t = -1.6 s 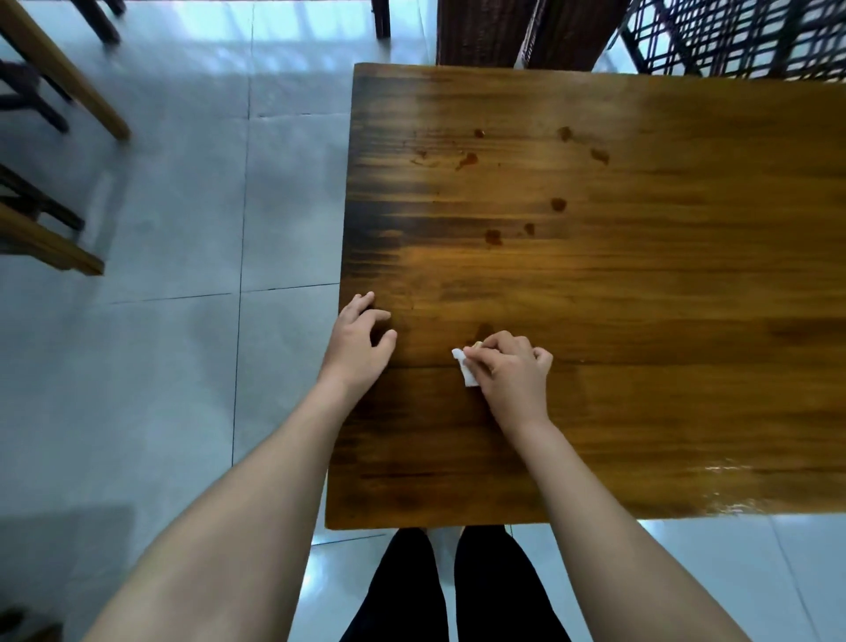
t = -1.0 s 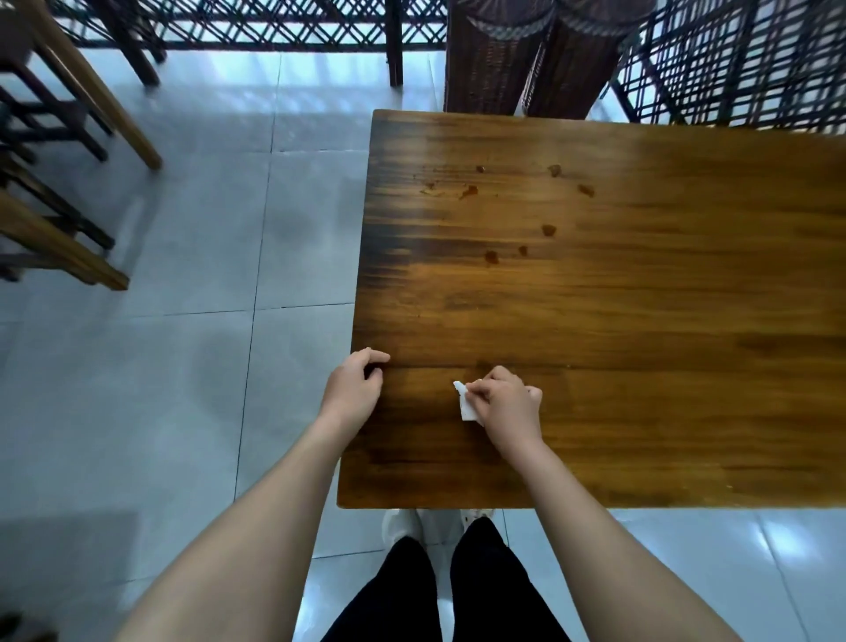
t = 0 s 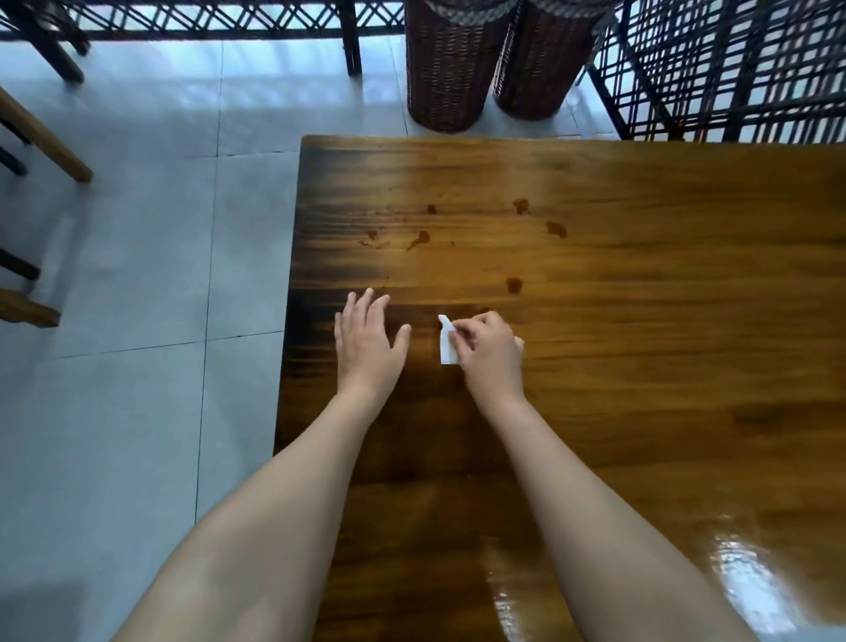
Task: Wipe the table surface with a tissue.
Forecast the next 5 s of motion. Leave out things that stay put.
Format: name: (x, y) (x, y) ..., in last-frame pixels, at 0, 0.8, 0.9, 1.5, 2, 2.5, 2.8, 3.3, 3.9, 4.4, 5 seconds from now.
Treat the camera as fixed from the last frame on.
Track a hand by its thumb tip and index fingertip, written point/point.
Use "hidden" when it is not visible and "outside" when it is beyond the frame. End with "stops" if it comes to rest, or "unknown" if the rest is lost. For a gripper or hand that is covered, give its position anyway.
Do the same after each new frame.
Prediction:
white crumpled tissue: (448, 343) (444, 322) (450, 346) (474, 323) (496, 280) (508, 290) (508, 280) (484, 269) (540, 297) (542, 277) (544, 234)
left hand: (405, 319)/(383, 290) (417, 319)/(385, 287) (416, 319)/(384, 286) (416, 317)/(384, 285) (417, 317)/(385, 286) (415, 317)/(384, 286) (416, 318)/(384, 286) (416, 316)/(384, 285) (423, 285)/(386, 279) (522, 275)/(499, 247) (523, 273)/(498, 249)
right hand: (457, 327)/(456, 313) (450, 326)/(451, 319) (456, 350)/(456, 340) (480, 321)/(481, 316) (501, 272)/(503, 267) (514, 281)/(515, 278) (514, 272)/(514, 267) (491, 266)/(487, 263) (551, 288)/(546, 280) (549, 272)/(547, 264) (552, 223)/(548, 222)

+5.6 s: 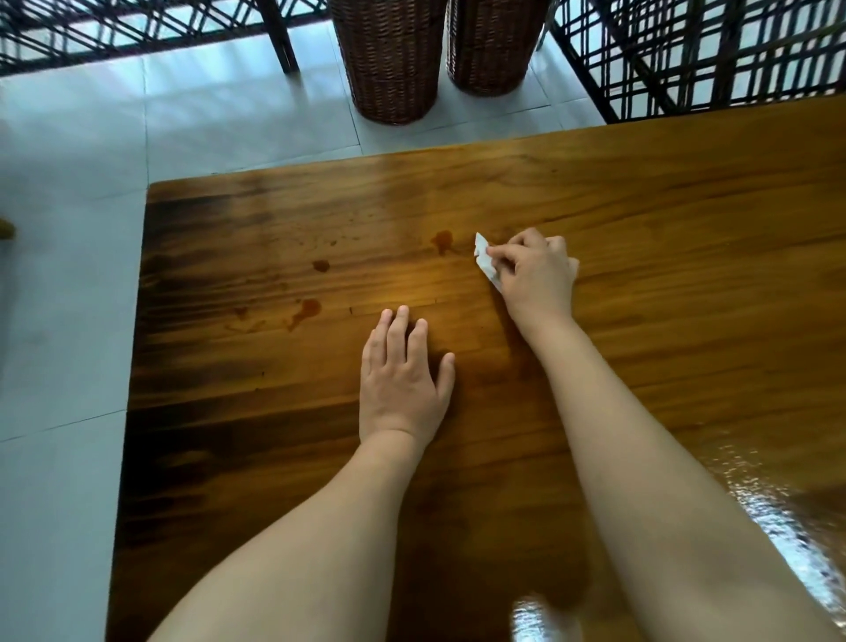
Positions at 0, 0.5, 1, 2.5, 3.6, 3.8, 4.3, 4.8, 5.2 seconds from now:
white crumpled tissue: (485, 261) (450, 299) (425, 227) (436, 297) (371, 435) (331, 471) (30, 637) outside (69, 455)
left hand: (449, 344)/(418, 305) (446, 346)/(418, 306) (447, 344)/(418, 304) (445, 348)/(417, 309) (291, 479)/(278, 445) (192, 533)/(184, 487) outside outside outside
right hand: (495, 252)/(489, 243) (459, 293)/(453, 284) (434, 217)/(427, 213) (449, 289)/(434, 279) (376, 418)/(358, 408) (328, 454)/(319, 442) (10, 632)/(30, 594) outside (58, 443)/(96, 422)

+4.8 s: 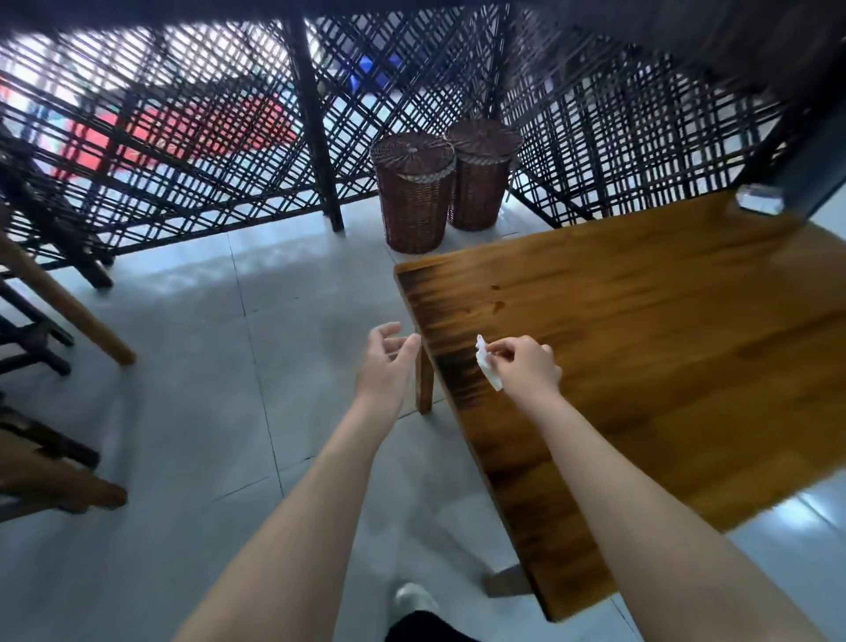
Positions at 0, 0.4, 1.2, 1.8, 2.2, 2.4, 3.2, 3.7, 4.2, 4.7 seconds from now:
white crumpled tissue: (486, 363) (465, 338) (451, 303) (446, 289) (439, 270) (441, 263) (498, 264) (500, 263) (543, 247) (583, 238)
left hand: (414, 332)/(403, 325) (412, 291)/(410, 282) (428, 257)/(432, 260) (442, 260)/(445, 263) (446, 248)/(446, 251) (450, 249)/(449, 255) (484, 253)/(483, 261) (491, 247)/(491, 259) (528, 239)/(522, 254) (529, 240)/(522, 254)
right hand: (495, 348)/(491, 345) (471, 326)/(471, 325) (461, 294)/(464, 298) (455, 284)/(457, 287) (446, 264)/(450, 268) (439, 262)/(445, 264) (495, 267)/(499, 266) (495, 265)/(502, 265) (541, 246)/(545, 249) (584, 235)/(590, 241)

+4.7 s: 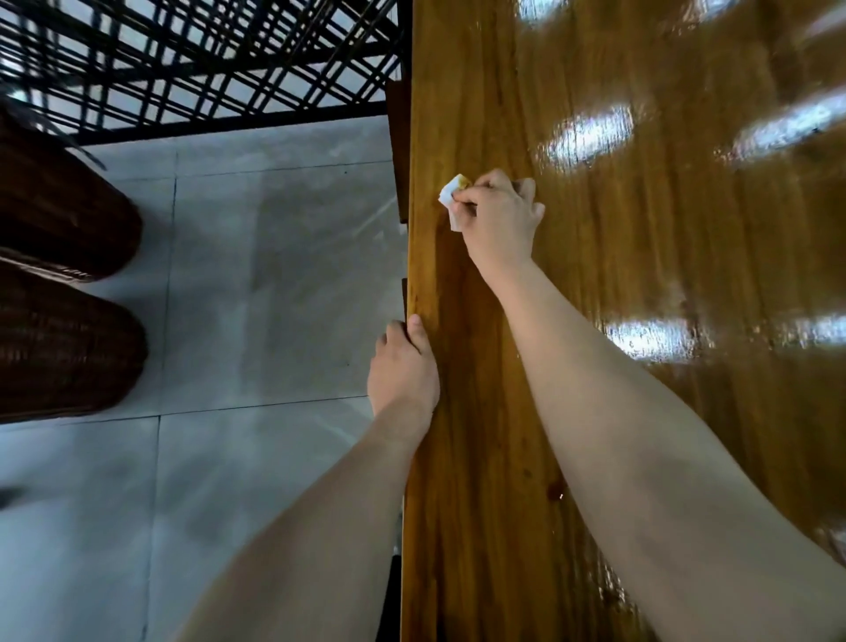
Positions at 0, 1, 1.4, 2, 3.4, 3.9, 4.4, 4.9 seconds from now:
white crumpled tissue: (453, 199) (495, 476) (504, 521) (538, 467) (608, 431) (620, 571) (630, 476) (638, 476)
left hand: (410, 313)/(407, 326) (427, 436)/(391, 418) (460, 507)/(393, 470) (475, 509)/(403, 463) (495, 517)/(452, 455) stops
right hand: (457, 196)/(461, 188) (493, 500)/(496, 477) (506, 546)/(507, 524) (543, 488)/(544, 468) (616, 444)/(610, 423) (627, 592)/(623, 565) (637, 492)/(629, 470) (644, 491)/(637, 470)

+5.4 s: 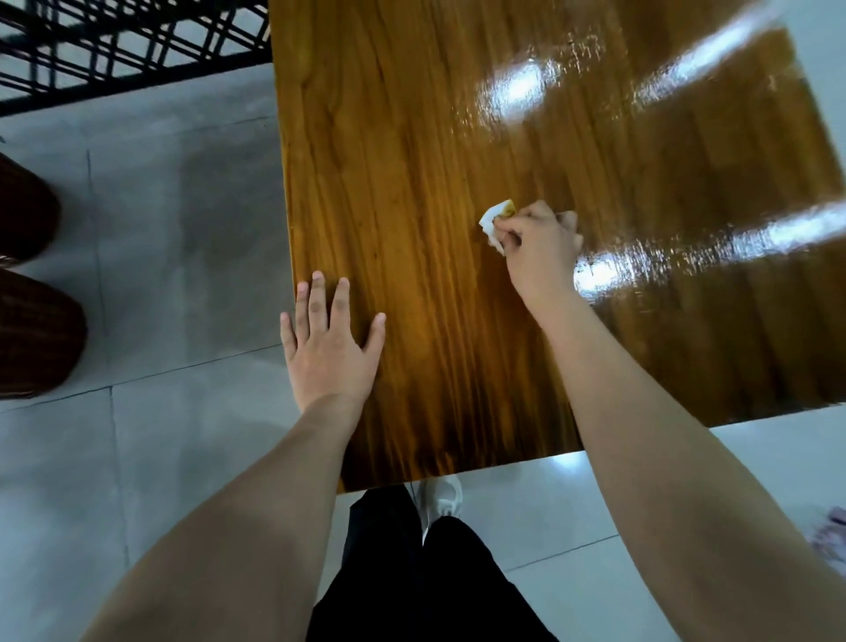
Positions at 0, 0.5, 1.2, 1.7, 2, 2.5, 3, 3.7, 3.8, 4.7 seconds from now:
white crumpled tissue: (496, 224) (508, 380) (531, 342) (567, 235) (641, 207) (630, 167) (634, 163) (713, 239) (745, 240) outside
left hand: (376, 313)/(336, 274) (387, 318)/(338, 274) (438, 311)/(417, 285) (499, 278)/(460, 261) (600, 215)/(563, 191) (601, 221)/(569, 192) (601, 222)/(570, 192) (667, 179)/(645, 170) (689, 176)/(669, 163) outside
right hand: (504, 229)/(496, 224) (517, 387)/(513, 373) (539, 340)/(530, 327) (580, 231)/(567, 226) (651, 203)/(637, 198) (642, 170)/(628, 165) (647, 161)/(630, 165) (730, 238)/(716, 226) (759, 240)/(746, 224) outside

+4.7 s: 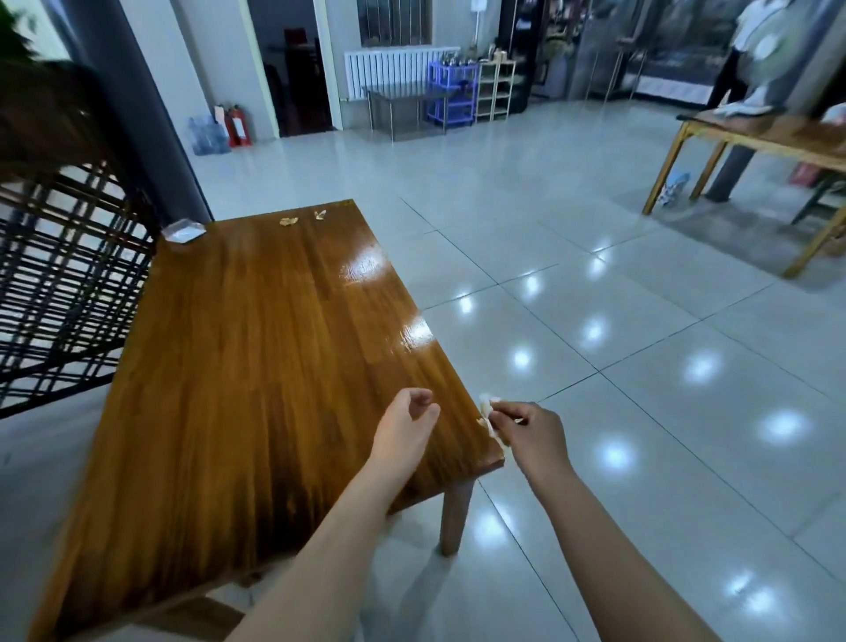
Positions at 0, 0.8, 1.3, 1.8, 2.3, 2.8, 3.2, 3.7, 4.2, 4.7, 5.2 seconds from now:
white crumpled tissue: (492, 420) (599, 355) (601, 279) (595, 231) (566, 223) (502, 202) (482, 189) (447, 174) (415, 173) (364, 177) (332, 193)
left hand: (434, 399)/(430, 387) (537, 341)/(534, 336) (556, 266)/(551, 260) (564, 228)/(554, 227) (548, 216)/(541, 214) (481, 194)/(478, 192) (457, 186)/(453, 184) (424, 168)/(422, 167) (395, 170)/(391, 172) (346, 177)/(344, 180) (312, 197)/(309, 201)
right hand: (490, 414)/(488, 407) (602, 352)/(598, 351) (605, 279)/(600, 276) (599, 230)/(593, 227) (569, 221)/(564, 221) (505, 200)/(501, 201) (484, 187)/(481, 187) (447, 173)/(446, 173) (417, 171)/(413, 172) (365, 175)/(363, 177) (331, 190)/(328, 194)

